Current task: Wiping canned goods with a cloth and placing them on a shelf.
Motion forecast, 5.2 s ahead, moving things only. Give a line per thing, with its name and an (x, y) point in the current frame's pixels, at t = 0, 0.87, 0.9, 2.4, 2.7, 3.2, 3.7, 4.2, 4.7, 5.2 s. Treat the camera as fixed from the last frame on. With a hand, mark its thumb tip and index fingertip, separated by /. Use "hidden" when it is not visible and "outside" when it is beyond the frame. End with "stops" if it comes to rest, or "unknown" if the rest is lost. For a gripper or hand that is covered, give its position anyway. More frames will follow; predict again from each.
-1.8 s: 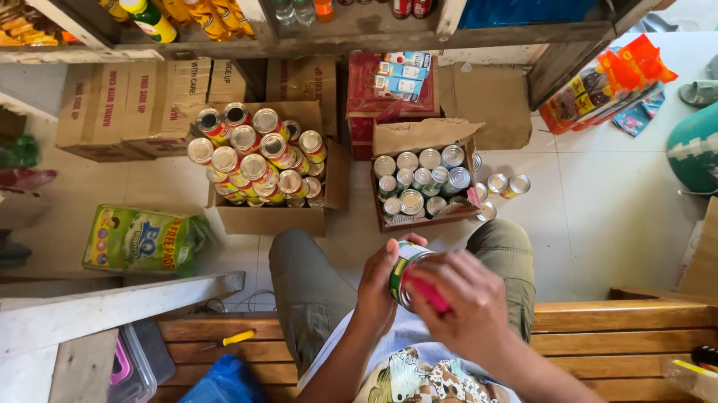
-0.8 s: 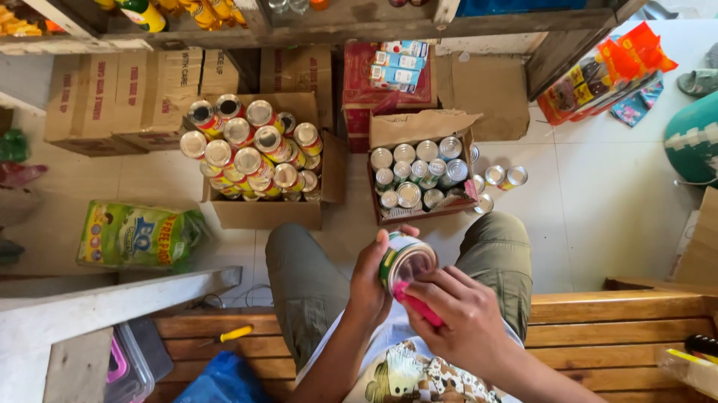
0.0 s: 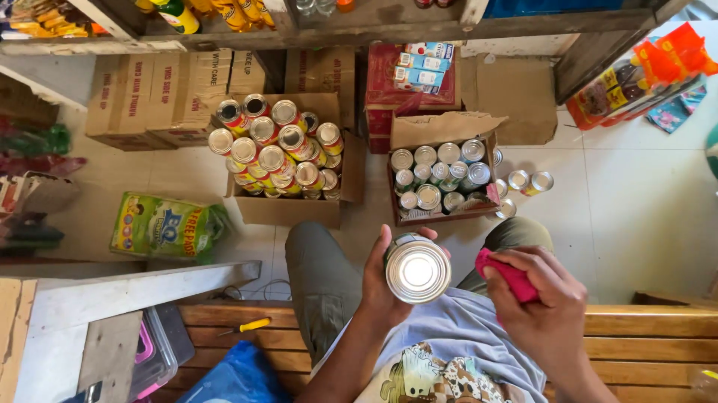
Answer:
short tin can with green label: (417, 269) (423, 268) (423, 268) (434, 270) (440, 281) (435, 282) (397, 253) (417, 254) (413, 261) (416, 262)
pink cloth: (507, 275) (444, 309) (446, 301) (455, 311) (473, 278) (460, 279) (484, 281) (422, 297) (442, 269) (462, 265)
left hand: (381, 228)/(429, 234) (391, 238)/(425, 232) (393, 239)/(426, 233) (407, 235)/(441, 238) (421, 244)/(451, 249) (415, 244)/(449, 250) (362, 221)/(402, 220) (387, 226)/(421, 223) (386, 231)/(418, 227) (387, 238)/(417, 225)
right hand: (489, 276)/(494, 257) (431, 302)/(427, 288) (433, 297)/(428, 284) (448, 308)/(437, 302) (455, 275)/(459, 264) (440, 277)/(449, 269) (464, 276)/(467, 261) (410, 293)/(407, 279) (424, 259)/(429, 256) (448, 256)/(447, 249)

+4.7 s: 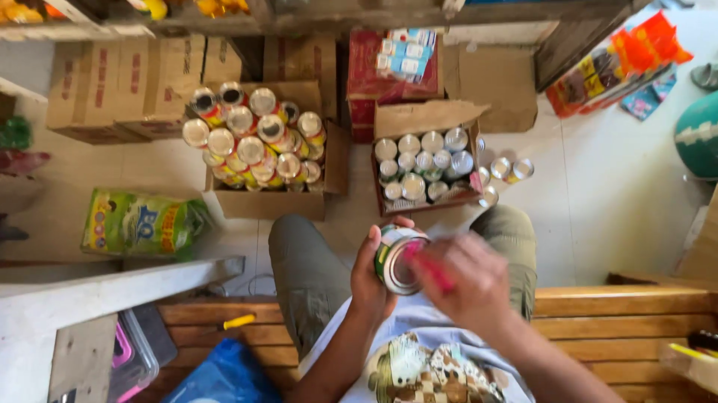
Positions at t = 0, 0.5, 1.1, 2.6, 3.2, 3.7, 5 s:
short tin can with green label: (402, 260) (405, 261) (411, 261) (419, 266) (417, 265) (414, 258) (419, 248)
pink cloth: (431, 268) (451, 263) (462, 273) (430, 300) (454, 273) (433, 297) (484, 274)
left hand: (374, 230)/(406, 225) (375, 237)/(406, 224) (379, 245)/(409, 226) (391, 236)/(422, 235) (389, 232)/(422, 231) (384, 226)/(418, 225) (421, 281)/(384, 197)
right hand: (413, 258)/(418, 255) (437, 254)/(436, 248) (446, 267)/(453, 264) (420, 297)/(417, 283) (442, 267)/(442, 259) (423, 296)/(422, 281) (482, 253)/(482, 233)

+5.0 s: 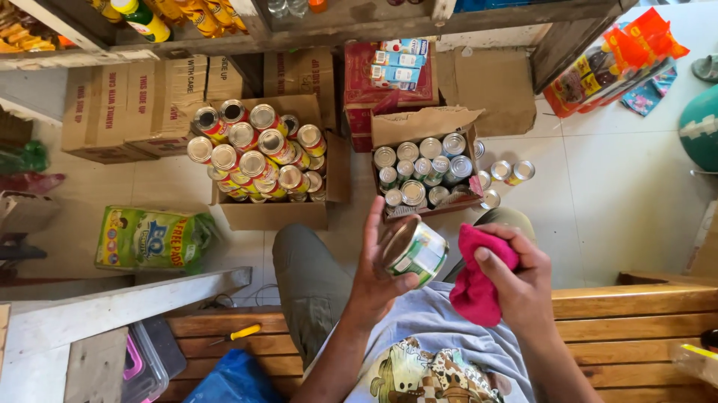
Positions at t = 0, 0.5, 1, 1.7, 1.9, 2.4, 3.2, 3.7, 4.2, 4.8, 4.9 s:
short tin can with green label: (414, 251) (410, 250) (406, 252) (402, 251) (400, 252) (403, 254) (403, 257) (394, 246) (408, 244) (411, 250) (412, 254)
pink cloth: (480, 275) (455, 265) (439, 264) (437, 259) (433, 265) (438, 252) (444, 263) (463, 297) (419, 280) (429, 273) (439, 274)
left hand: (416, 284)/(379, 201) (410, 259)/(393, 205) (403, 243)/(397, 218) (395, 243)/(392, 222) (393, 242)/(394, 225) (387, 240)/(393, 225) (388, 246)/(396, 226) (355, 230)/(384, 206) (396, 230)/(404, 219) (390, 233)/(401, 222) (392, 240)/(404, 225)
right hand: (477, 254)/(477, 234) (440, 255)/(446, 234) (423, 265)/(424, 253) (423, 251)/(422, 240) (422, 258)/(413, 247) (421, 239)/(420, 230) (427, 255)/(432, 241) (457, 275)/(455, 257) (412, 282)/(403, 260) (418, 277)/(417, 253) (430, 267)/(428, 250)

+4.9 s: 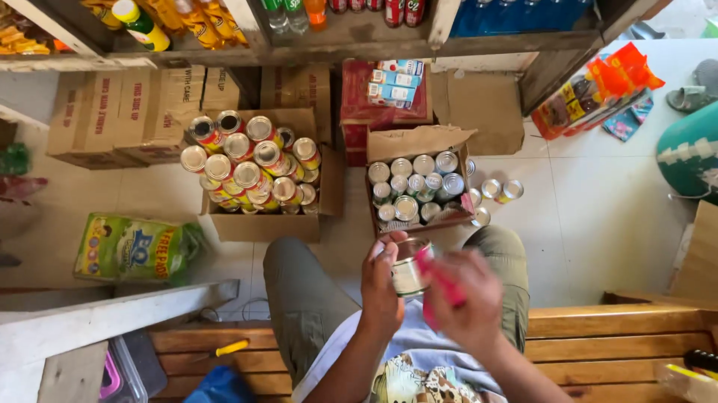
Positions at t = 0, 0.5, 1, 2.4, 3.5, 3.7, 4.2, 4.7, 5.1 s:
short tin can with green label: (411, 266) (404, 264) (404, 267) (393, 272) (398, 264) (400, 261) (396, 254) stops
pink cloth: (440, 287) (432, 287) (446, 287) (430, 284) (430, 270) (436, 261) (423, 278) (422, 267) (421, 277)
left hand: (391, 253)/(403, 238) (384, 251)/(397, 231) (378, 247)/(403, 230) (371, 249)/(398, 236) (406, 269)/(379, 233) (404, 267)/(381, 234) (403, 259)/(377, 233) (400, 252)/(370, 231) (403, 259)/(376, 229)
right hand: (430, 280)/(429, 263) (421, 285)/(418, 266) (444, 274)/(444, 251) (418, 276)/(417, 259) (422, 268)/(420, 253) (429, 243)/(429, 235) (415, 266)/(418, 249) (419, 241)/(423, 235) (419, 259)/(423, 250)

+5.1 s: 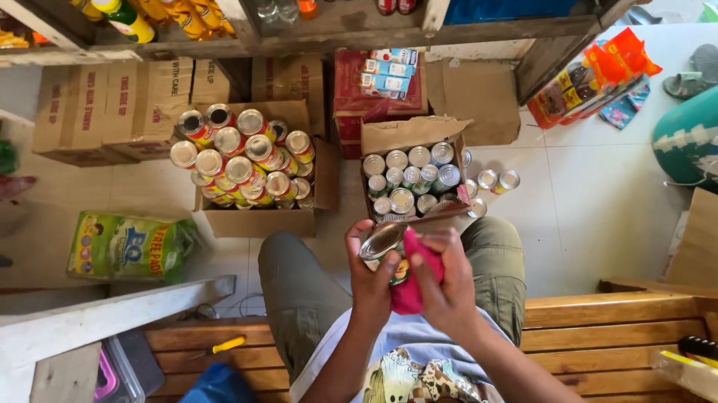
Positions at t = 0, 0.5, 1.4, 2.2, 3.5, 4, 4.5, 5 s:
short tin can with green label: (387, 253) (400, 262) (416, 257) (404, 272) (409, 254) (408, 268) stops
pink cloth: (415, 272) (431, 270) (449, 289) (467, 268) (407, 271) (439, 278) (424, 277) (432, 279)
left hand: (397, 254)/(369, 225) (381, 270)/(379, 222) (431, 294)/(379, 235) (374, 261)/(410, 251) (368, 253)/(408, 254) (371, 251)/(411, 243) (369, 247)/(406, 238) (363, 245)/(405, 237)
right hand: (412, 254)/(416, 245) (434, 226)/(428, 222) (451, 262)/(436, 235) (473, 239)/(469, 221) (399, 291)/(395, 279) (435, 257)/(432, 234) (419, 276)/(412, 262) (431, 247)/(422, 237)

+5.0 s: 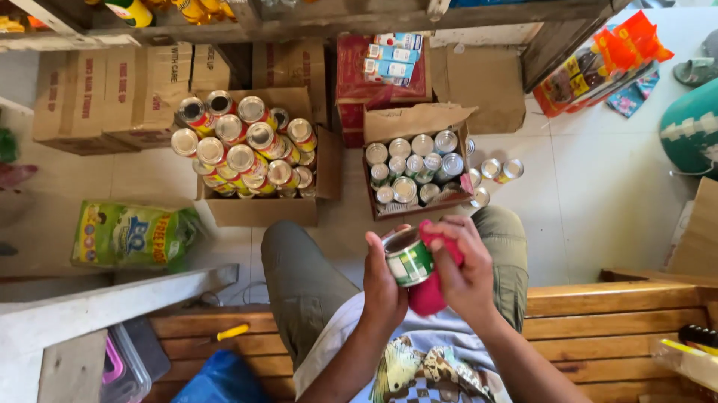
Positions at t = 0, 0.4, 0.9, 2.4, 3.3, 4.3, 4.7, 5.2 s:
short tin can with green label: (408, 256) (404, 255) (405, 258) (410, 247) (408, 254) (398, 269) (386, 267) (388, 270)
pink cloth: (435, 270) (430, 269) (434, 271) (436, 262) (428, 267) (442, 256) (427, 265) (430, 263)
left hand: (365, 236)/(408, 228) (365, 237)/(407, 225) (363, 239)/(407, 228) (362, 232)/(403, 223) (375, 236)/(402, 225) (366, 242)/(404, 240) (349, 239)/(394, 233) (352, 241)/(398, 235)
right hand: (434, 238)/(425, 228) (428, 261)/(426, 255) (429, 245)/(423, 228) (437, 223)/(427, 212) (429, 228)/(422, 218) (471, 217)/(445, 209) (436, 251)/(418, 227) (423, 295)/(415, 241)

